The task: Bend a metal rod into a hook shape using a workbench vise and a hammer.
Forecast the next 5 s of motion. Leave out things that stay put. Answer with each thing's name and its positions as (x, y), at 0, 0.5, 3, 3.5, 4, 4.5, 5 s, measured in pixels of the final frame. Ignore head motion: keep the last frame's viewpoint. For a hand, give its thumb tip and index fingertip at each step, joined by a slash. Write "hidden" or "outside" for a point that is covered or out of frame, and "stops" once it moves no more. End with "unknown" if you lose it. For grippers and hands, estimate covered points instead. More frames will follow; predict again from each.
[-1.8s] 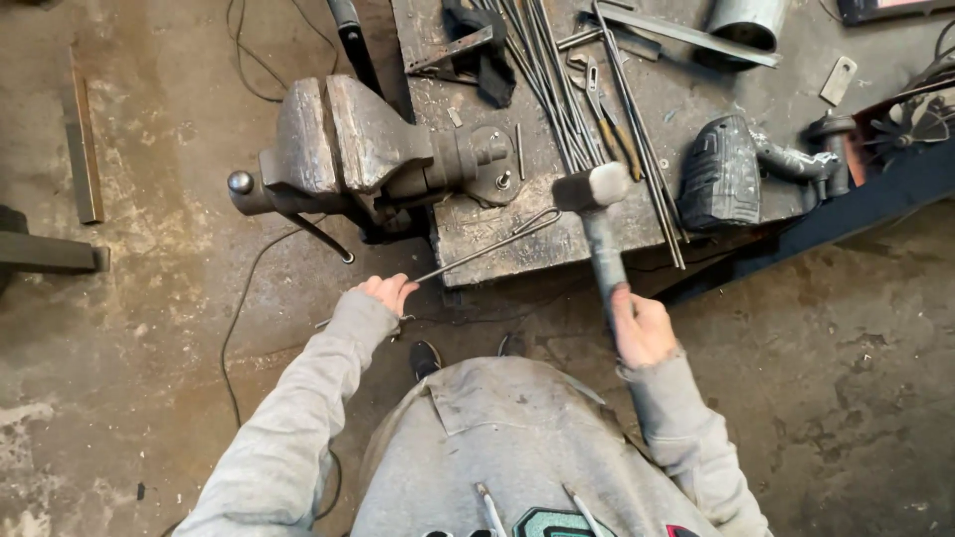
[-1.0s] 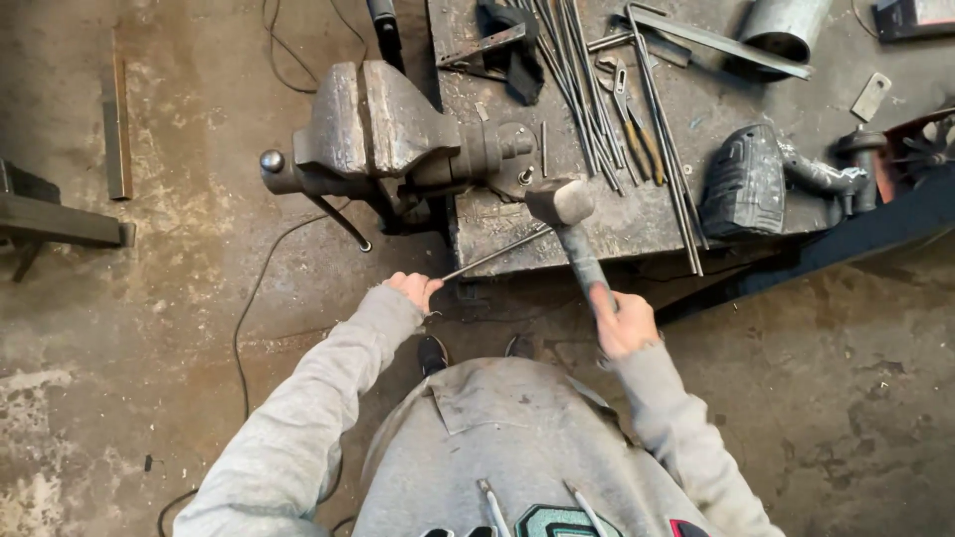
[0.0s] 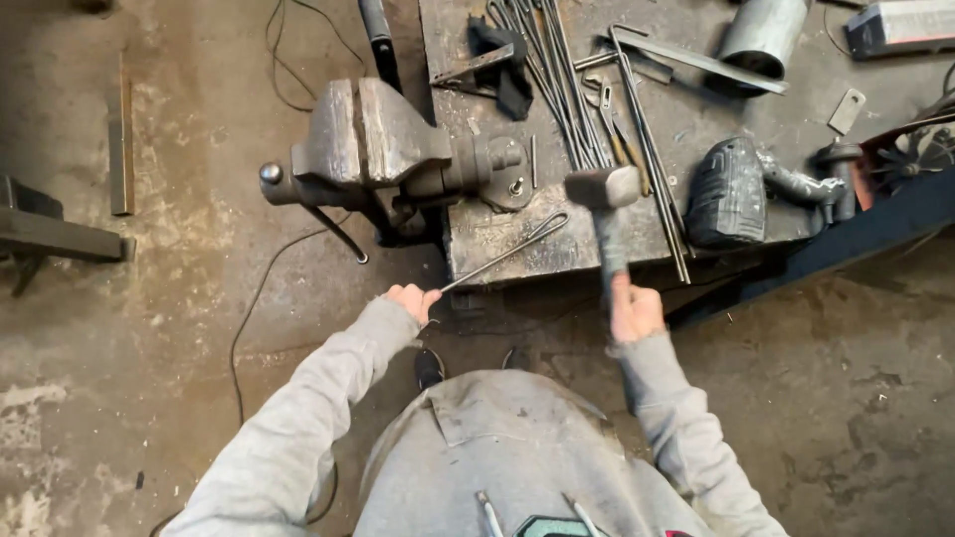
short sledge hammer: (612, 246) (593, 281) hidden (649, 381) (743, 220) (631, 235) (598, 226)
metal rod with looped end: (475, 274) (466, 284) (592, 38) stops
bent metal rod: (648, 154) (648, 154) (454, 256) (431, 250) stops
left hand: (434, 297)/(418, 304) (429, 307)/(411, 316) (421, 275)/(409, 290) (422, 260)/(402, 267) (424, 258)/(404, 267) (426, 247)/(405, 255) (427, 260)/(408, 264)
right hand: (619, 275)/(610, 310) (617, 302)/(614, 334) unknown

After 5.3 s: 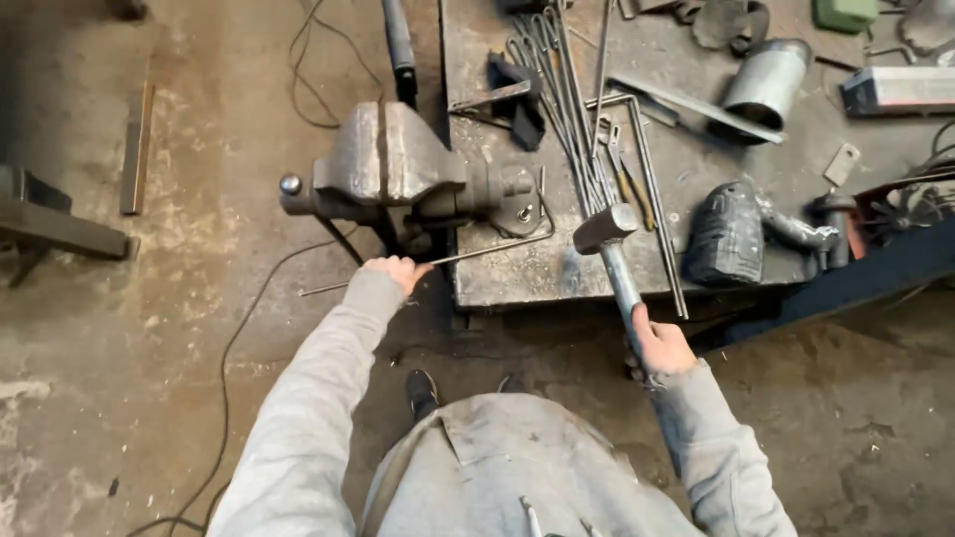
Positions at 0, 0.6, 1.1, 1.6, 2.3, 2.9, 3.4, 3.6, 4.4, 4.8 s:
short sledge hammer: (621, 277) (779, 221) (790, 205) (651, 238) (733, 208) (684, 202) (664, 242) (709, 209) (697, 224) (725, 220)
left hand: (431, 271)/(407, 274) (427, 264)/(400, 266) (426, 262)/(398, 264) (426, 260)/(401, 260) (419, 264)/(392, 263) (418, 262)/(391, 260) (411, 265)/(386, 267) (415, 265)/(390, 262) (420, 263)/(397, 263) (428, 261)/(397, 271)
right hand: (638, 307)/(632, 347) (793, 274)/(739, 311) (772, 279)/(734, 309) (663, 276)/(650, 316) (720, 255)/(690, 299) (682, 249)/(658, 291) (675, 277)/(660, 314) (693, 261)/(674, 299) (693, 282)/(687, 313) (716, 278)/(701, 311)

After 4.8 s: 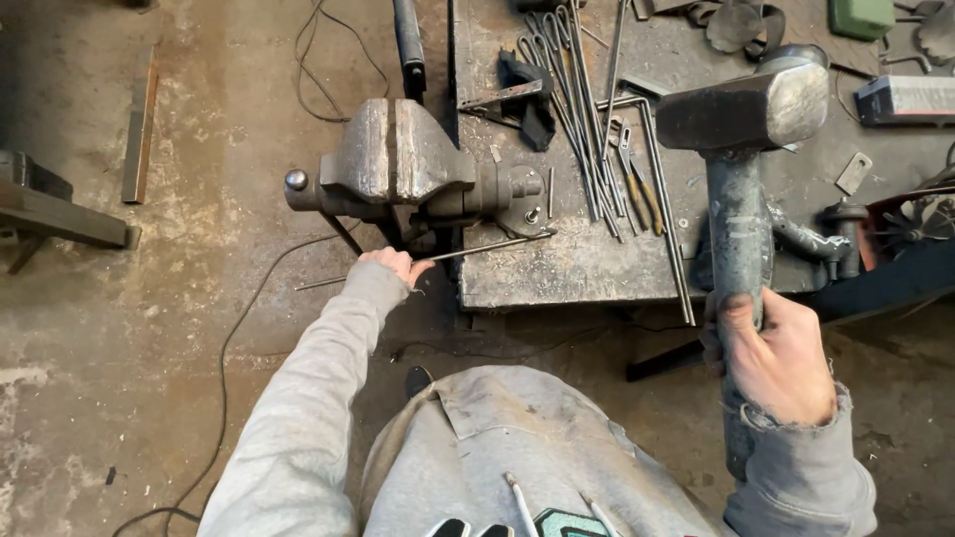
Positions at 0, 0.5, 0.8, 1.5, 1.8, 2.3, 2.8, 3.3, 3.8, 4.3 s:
short sledge hammer: (739, 231) (595, 272) (714, 236) (651, 265) (718, 246) (633, 283) (575, 265) (701, 243) (661, 265) (586, 269)
right hand: (729, 291)/(712, 323) (608, 310)/(613, 339) (715, 289)/(691, 323) (666, 314)/(659, 345) (700, 297)/(685, 323) (649, 327)/(643, 358) (584, 308)/(596, 331) (686, 295)/(668, 325) (674, 298)/(653, 336) (592, 308)/(598, 327)

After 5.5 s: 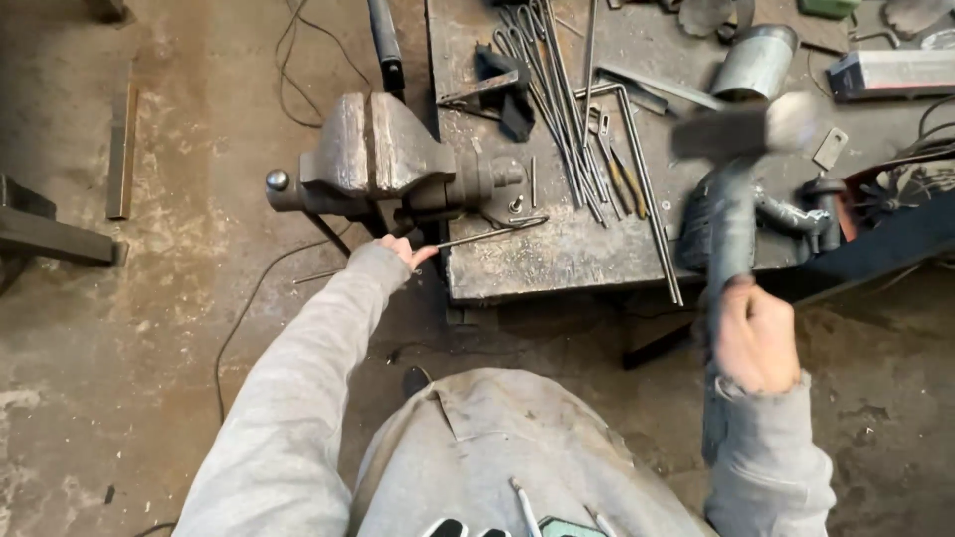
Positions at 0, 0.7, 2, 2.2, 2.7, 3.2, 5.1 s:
short sledge hammer: (733, 224) (638, 228) (583, 327) (624, 300) (580, 259) (603, 302) (673, 417)
bent metal rod: (427, 249) (431, 249) (439, 264) (442, 266) (440, 264) (442, 266) (462, 301)
left hand: (434, 252)/(402, 252) (435, 257)/(404, 259) (432, 275)/(421, 271) (435, 274)/(423, 271) (437, 276)/(424, 279) (436, 273)/(425, 272) (458, 322)/(443, 317)
right hand: (714, 285)/(694, 316) (654, 286)/(643, 317) (603, 360)/(606, 392) (652, 336)/(643, 376) (610, 292)/(615, 313) (613, 327)/(610, 364) (687, 458)/(706, 459)

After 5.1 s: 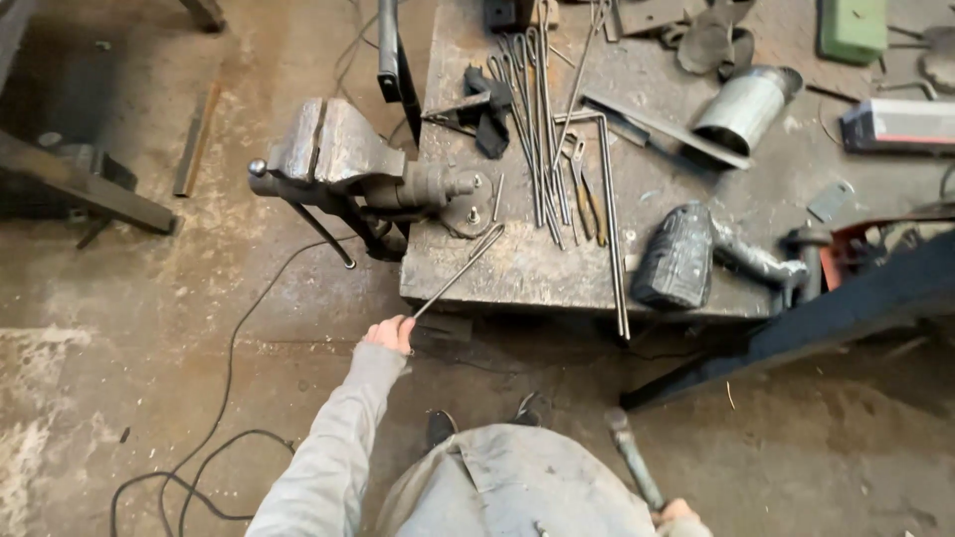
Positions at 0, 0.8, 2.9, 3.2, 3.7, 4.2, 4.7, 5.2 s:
short sledge hammer: (637, 465) (583, 287) hidden hidden hidden hidden (587, 468) (578, 386)
bent metal rod: (427, 306) (425, 313) (514, 153) stops
L-shaped metal rod: (610, 221) (610, 221) (610, 221) (596, 215) (461, 292) (382, 266) (394, 254) (378, 250)
left hand: (409, 323)/(399, 317) (413, 324)/(403, 321) (618, 263)/(611, 253) (597, 258)/(585, 239) (430, 312)/(419, 302) (353, 277)/(350, 272) (360, 263)/(339, 267) (346, 256)/(319, 263)
right hand: (642, 511)/(664, 518) (611, 339)/(592, 373) unknown

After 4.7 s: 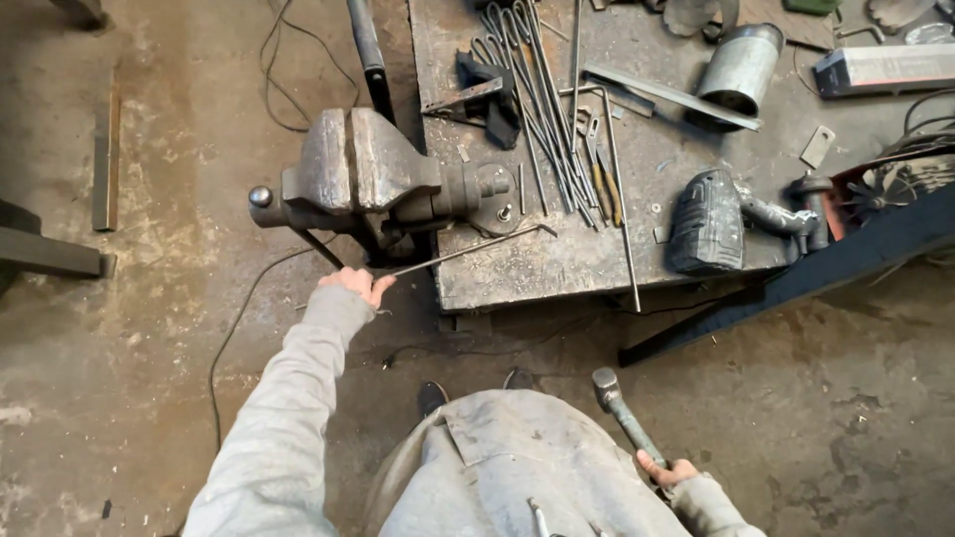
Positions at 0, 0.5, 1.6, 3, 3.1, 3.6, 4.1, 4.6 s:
short sledge hammer: (633, 430) (648, 363) (591, 294) (583, 273) (586, 272) (592, 276) (589, 269) (562, 313)
L-shaped metal rod: (425, 264) (408, 266) (402, 296) (375, 241) (380, 240) (388, 229) (380, 216) (389, 207)
left hand: (390, 281)/(363, 288) (374, 276)/(341, 287) (375, 310)/(343, 322) (362, 288)/(376, 302) (367, 286)/(379, 298) (395, 286)/(384, 275) (380, 238)/(393, 249) (386, 239)/(399, 248)
right hand: (639, 456)/(666, 478) (677, 409)/(668, 444) (607, 322)/(605, 354) (574, 297)/(592, 321) (574, 297)/(595, 322) (576, 298)/(599, 319) (585, 293)/(591, 308) (565, 349)/(562, 350)

